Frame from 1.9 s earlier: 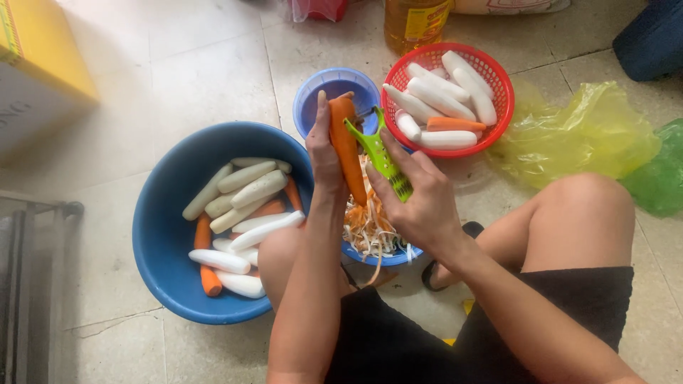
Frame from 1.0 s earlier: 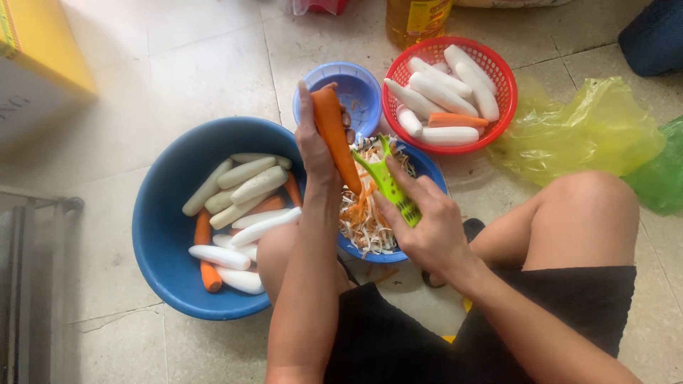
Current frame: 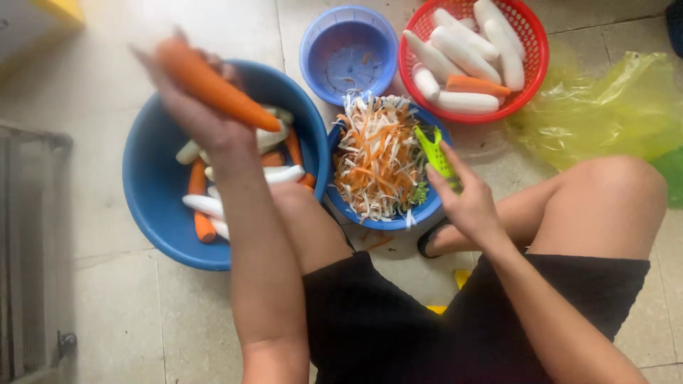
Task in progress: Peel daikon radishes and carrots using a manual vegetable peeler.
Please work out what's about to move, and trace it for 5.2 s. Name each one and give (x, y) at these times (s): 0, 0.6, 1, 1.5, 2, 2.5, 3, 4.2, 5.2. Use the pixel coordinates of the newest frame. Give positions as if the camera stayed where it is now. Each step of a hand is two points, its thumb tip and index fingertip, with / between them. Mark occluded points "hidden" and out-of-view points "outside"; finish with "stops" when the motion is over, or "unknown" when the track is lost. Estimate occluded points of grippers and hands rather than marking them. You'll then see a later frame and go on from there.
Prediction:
green vegetable peeler: (438, 158) (411, 173) (404, 177) (404, 175) (416, 162) (429, 118) (430, 97) (396, 115) (391, 209)
tapered orange carrot: (213, 85) (240, 214) (250, 208) stops
thick orange carrot: (272, 160) (272, 160) (261, 166) (264, 168) (234, 106) (383, 115) (383, 115) (361, 94) (332, 70)
left hand: (145, 68)/(179, 29) (262, 211)/(248, 198) (269, 169)/(271, 164) (277, 160)/(279, 162) (185, 100)/(196, 81) (362, 59)/(401, 63) (358, 60)/(397, 59) (329, 45)/(370, 33) (290, 28)/(324, 22)
right hand: (431, 172)/(442, 141) (409, 186)/(416, 166) (402, 192)/(409, 169) (401, 189)/(408, 163) (413, 182)/(422, 148) (419, 141)/(443, 84) (418, 119)/(441, 62) (384, 139)/(402, 78) (381, 226)/(390, 178)

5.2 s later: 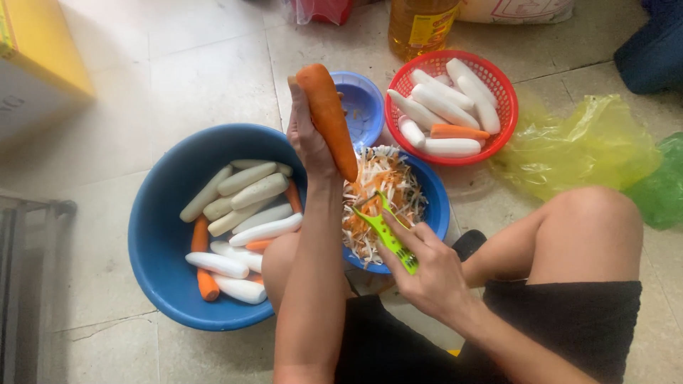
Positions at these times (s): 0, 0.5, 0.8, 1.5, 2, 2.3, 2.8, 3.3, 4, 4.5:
green vegetable peeler: (387, 233) (445, 179) (449, 174) (400, 141) (401, 213) (394, 138) (394, 230) (385, 133) (392, 179) (387, 136)
thick orange carrot: (329, 119) (355, 159) (361, 166) (368, 153) (335, 126) (365, 147) (328, 119) (361, 147) (346, 129) (362, 142)
left hand: (294, 90)/(321, 83) (348, 109)/(396, 114) (360, 116)/(399, 115) (345, 114)/(370, 94) (291, 100)/(330, 82) (334, 108)/(365, 92) (291, 89)/(326, 83) (333, 111)/(360, 92) (304, 95)/(349, 93) (336, 104)/(361, 89)
right hand: (379, 249)/(384, 206) (469, 164)/(427, 164) (473, 158)/(432, 161) (387, 161)/(404, 113) (397, 229)/(404, 185) (386, 159)/(400, 112) (390, 247)/(393, 203) (375, 155)/(390, 106) (386, 197)/(395, 151) (377, 157)/(392, 109)

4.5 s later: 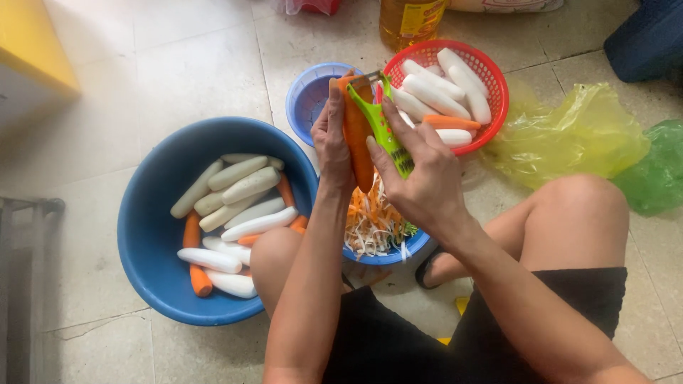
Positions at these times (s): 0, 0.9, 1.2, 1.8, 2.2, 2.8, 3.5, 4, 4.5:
green vegetable peeler: (382, 126) (377, 123) (386, 228) (374, 124) (386, 229) (381, 130) (391, 178) (384, 137) (389, 169)
thick orange carrot: (357, 133) (353, 138) (321, 112) (352, 139) (314, 113) (358, 141) (336, 126) (357, 142) (340, 128)
left hand: (330, 94)/(356, 78) (322, 101)/(353, 93) (284, 84)/(317, 76) (321, 101)/(350, 88) (272, 84)/(311, 76) (326, 101)/(357, 92) (296, 90)/(343, 80) (331, 102)/(358, 90) (300, 92)/(342, 86)
right hand: (373, 148)/(387, 98) (366, 146)/(380, 94) (382, 244)/(387, 199) (364, 145)/(377, 92) (378, 247)/(381, 206) (369, 155)/(384, 103) (386, 202)/(391, 153) (374, 159)/(388, 107) (382, 189)/(390, 140)

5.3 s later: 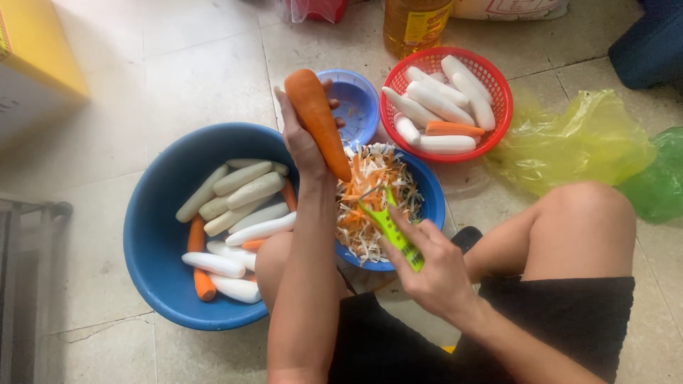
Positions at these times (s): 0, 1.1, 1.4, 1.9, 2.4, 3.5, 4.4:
green vegetable peeler: (392, 229) (391, 200) (378, 139) (386, 235) (383, 140) (387, 161) (388, 230)
thick orange carrot: (318, 123) (326, 128) (355, 151) (320, 123) (357, 151) (364, 153) (318, 129)
left hand: (272, 94)/(310, 78) (283, 93)/(322, 83) (321, 107)/(358, 95) (279, 91)/(321, 87) (325, 106)/(363, 108) (324, 103)/(365, 103) (268, 89)/(312, 95)
right hand: (387, 248)/(390, 203) (384, 219)/(389, 174) (369, 161)/(382, 110) (382, 255)/(384, 213) (372, 159)/(388, 109) (378, 184)/(395, 134) (383, 254)/(384, 212)

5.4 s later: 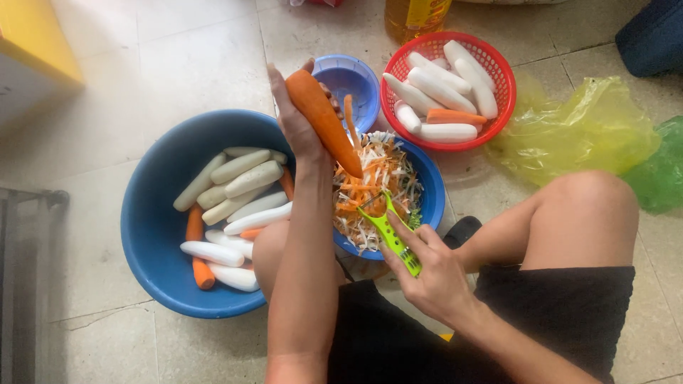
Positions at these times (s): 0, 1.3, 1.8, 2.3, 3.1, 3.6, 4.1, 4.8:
green vegetable peeler: (392, 234) (362, 174) (347, 183) (334, 186) (411, 109) (439, 112) (437, 136) (436, 212)
thick orange carrot: (323, 122) (251, 251) stops
long blunt orange carrot: hidden hidden (182, 209) (168, 221) (358, 130) (401, 130) (387, 118) (346, 89)
left hand: (274, 75)/(315, 63) (203, 219)/(200, 225) (183, 207)/(193, 206) (161, 212)/(159, 221) (324, 70)/(364, 76) (370, 69)/(408, 70) (355, 64)/(395, 67) (298, 44)/(343, 39)
right hand: (388, 254)/(392, 210) (361, 191)/(363, 160) (345, 200)/(346, 171) (334, 203)/(333, 171) (400, 140)/(417, 73) (429, 145)/(449, 85) (426, 160)/(442, 101) (430, 238)/(434, 185)

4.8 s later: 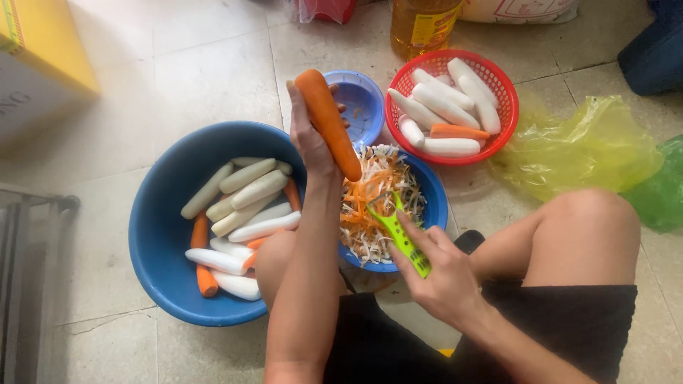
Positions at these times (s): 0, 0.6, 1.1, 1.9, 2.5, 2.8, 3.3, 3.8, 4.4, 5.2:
green vegetable peeler: (400, 233) (390, 142) (395, 191) (398, 226) (388, 147) (395, 231) (390, 144) (394, 232) (390, 140) (384, 150)
long blunt orange carrot: (329, 125) (364, 155) (344, 139) (330, 132) (364, 151) (328, 128) (361, 159) (324, 133) (362, 155) (357, 151)
left hand: (287, 90)/(326, 84) (335, 111)/(368, 107) (311, 100)/(352, 101) (291, 99)/(341, 89) (336, 110)/(367, 104) (286, 99)/(335, 86) (336, 117)/(365, 110) (285, 99)/(328, 91) (336, 113)/(367, 104) (327, 111)/(358, 105)
right hand: (395, 255)/(399, 210) (378, 164)/(396, 113) (388, 213)/(397, 165) (390, 250)/(396, 205) (378, 172)/(393, 120) (388, 256)/(392, 212) (378, 166)/(395, 115) (387, 254)/(391, 208) (376, 161)/(394, 109) (373, 172)/(388, 123)

